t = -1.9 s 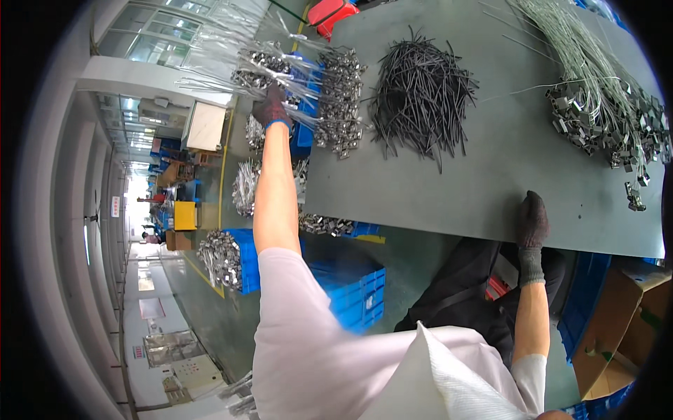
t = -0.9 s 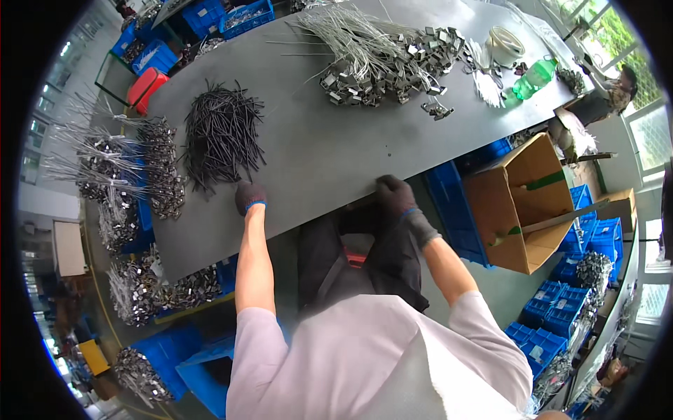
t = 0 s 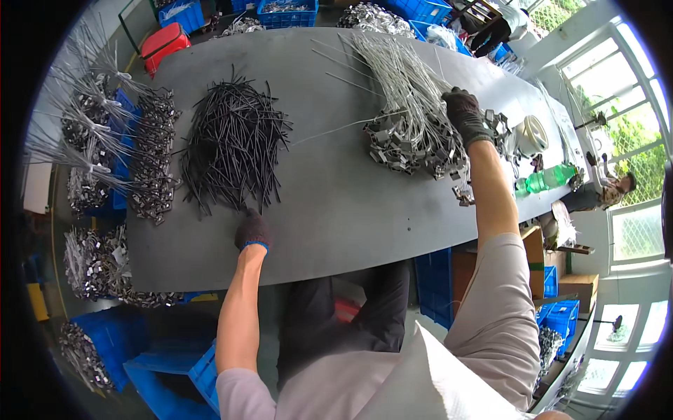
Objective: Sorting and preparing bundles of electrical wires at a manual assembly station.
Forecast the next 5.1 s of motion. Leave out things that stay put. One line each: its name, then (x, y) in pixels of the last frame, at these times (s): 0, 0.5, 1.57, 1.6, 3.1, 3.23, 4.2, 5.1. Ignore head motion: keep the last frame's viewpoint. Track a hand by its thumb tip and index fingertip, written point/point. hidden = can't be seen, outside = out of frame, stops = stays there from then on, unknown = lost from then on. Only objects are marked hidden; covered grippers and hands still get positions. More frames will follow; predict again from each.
white wire with metal terminal: (426, 84) (437, 71) (437, 287) (434, 290) (367, 187) (347, 182) (328, 148) (328, 148)
white wire with metal terminal: hidden hidden hidden hidden hidden hidden (477, 181) (411, 290)
thin black sleeve: hidden hidden (282, 223) (300, 225) (383, 234) (364, 221) (334, 189) (334, 189)
left hand: (258, 225)/(248, 215) (259, 230)/(251, 222) (294, 211)/(295, 214) (305, 217)/(305, 219) (399, 259)/(390, 265) (379, 239)/(373, 245) (267, 189)/(260, 188) (269, 195)/(261, 187)
right hand: (449, 100)/(446, 97) (460, 87)/(466, 90) (422, 351)/(425, 348) (419, 352)/(422, 350) (399, 257)/(408, 238) (391, 245)/(397, 226) (467, 210)/(469, 215) (417, 357)/(416, 354)

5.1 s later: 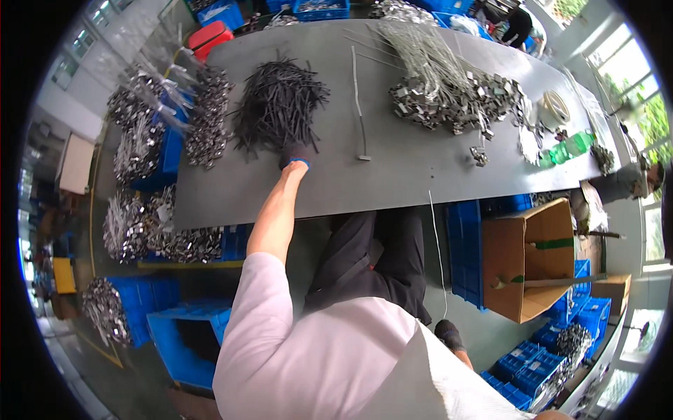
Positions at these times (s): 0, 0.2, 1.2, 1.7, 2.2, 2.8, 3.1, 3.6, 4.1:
white wire with metal terminal: (439, 252) (443, 236) (430, 200) (400, 117) (353, 99) stops
white wire with metal terminal: hidden hidden hidden hidden hidden (484, 142) (473, 136) (469, 148) (471, 174)
thin black sleeve: hidden (317, 145) (390, 114) (410, 159) (356, 132) stops
thin black sleeve: hidden hidden hidden hidden hidden hidden (352, 147) (444, 163) (441, 157)
left hand: (312, 149)/(306, 144) (318, 151)/(321, 154) (409, 140)/(409, 145) (413, 186)/(414, 188) (362, 148)/(362, 151) (313, 145)/(306, 147) (354, 160)/(354, 162) (454, 180)/(455, 184) (446, 178)/(446, 181)
right hand: (440, 328)/(440, 326) (438, 316)/(436, 315) (438, 264)/(438, 261) (424, 174)/(414, 176) (478, 161)/(492, 155) (478, 175)/(484, 176) (464, 168)/(460, 166) (458, 196)/(458, 198) (450, 215)/(446, 212)

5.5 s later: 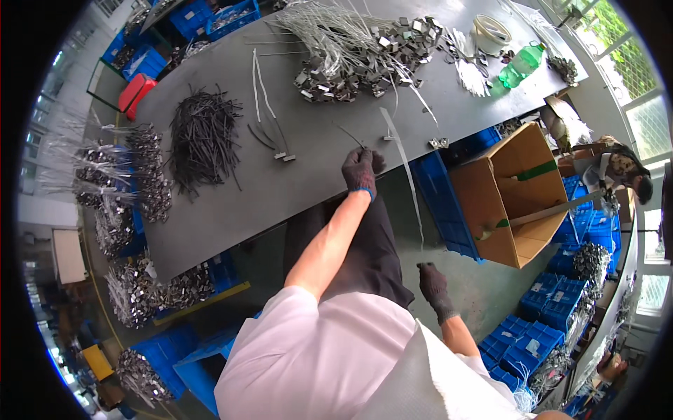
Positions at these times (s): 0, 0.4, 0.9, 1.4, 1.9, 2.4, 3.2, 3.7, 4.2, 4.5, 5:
white wire with metal terminal: (410, 184) (363, 193) (361, 189) (356, 188) (355, 180) (357, 181) (295, 121) (298, 96) (286, 97) (280, 96) (280, 96)
white wire with metal terminal: hidden (410, 91) (410, 91) (410, 91) (410, 91) (410, 91) (410, 91) (410, 91) (408, 82) (405, 76) (425, 131)
thin black sleeve: (349, 134) (270, 125) (267, 131) (261, 131) (259, 121) (261, 115) (347, 153) (326, 143) (293, 131) (302, 130) (302, 130)
thin black sleeve: (259, 139) (259, 139) (259, 139) (259, 139) (259, 139) (259, 139) (259, 139) (259, 139) (259, 139) (250, 133) (247, 131)
left hand: (367, 146)/(371, 147) (298, 131)/(301, 133) (299, 141)/(302, 141) (288, 138)/(290, 137) (289, 134)/(290, 133) (288, 130)/(291, 129) (369, 183)/(372, 180) (339, 172)/(342, 172) (307, 147)/(309, 150) (274, 138)/(274, 140) (273, 145)/(270, 148)
right hand: (425, 273)/(421, 268) (423, 257)/(421, 255) (421, 259)/(418, 257) (421, 254)/(419, 251) (419, 245)/(416, 243) (421, 249)/(418, 246) (385, 185)/(380, 180) (374, 162)/(379, 154) (429, 129)/(436, 126) (416, 109)/(416, 111) (439, 198)/(439, 193)

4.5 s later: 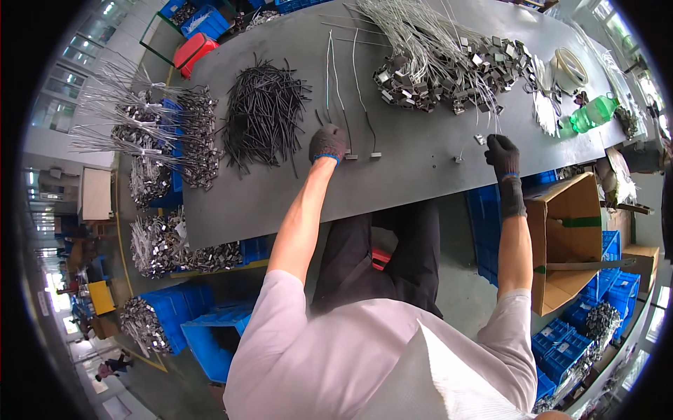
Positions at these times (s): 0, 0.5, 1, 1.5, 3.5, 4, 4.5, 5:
white wire with metal terminal: (490, 103) (497, 164) (465, 215) (422, 214) (354, 93) stops
white wire with metal terminal: (477, 110) (477, 110) hidden hidden (472, 133) (448, 211) (426, 214) (425, 208)
thin black sleeve: (320, 122) (318, 121) (316, 119) (314, 118) (365, 134) stops
thin black sleeve: hidden hidden hidden hidden hidden hidden (336, 120) (397, 132)
left hand: (343, 131)/(341, 133) (339, 136)/(334, 138) (377, 150)/(380, 152) (351, 131)/(354, 131) (303, 166)/(299, 168) (368, 166)/(367, 163) (370, 135)/(372, 137) (412, 157)/(413, 161)
right hand: (492, 138)/(491, 139) (490, 231)/(491, 226) (455, 296)/(453, 293) (457, 273)/(457, 270) (453, 198)/(456, 194) (454, 295)/(455, 294) (458, 281)/(458, 281) (443, 276)/(444, 276)

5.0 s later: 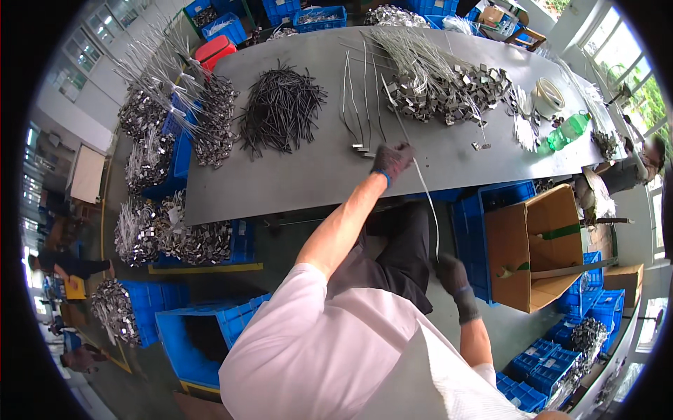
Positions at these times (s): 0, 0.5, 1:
white wire with metal terminal: (424, 184) (392, 114) (355, 99)
thin black sleeve: (402, 126) (397, 170) (361, 126)
left hand: (413, 147)/(413, 151) (409, 197)/(408, 191) (366, 142)/(365, 146)
right hand: (436, 263)/(436, 264) (404, 192)/(411, 178) (462, 166)/(469, 163)

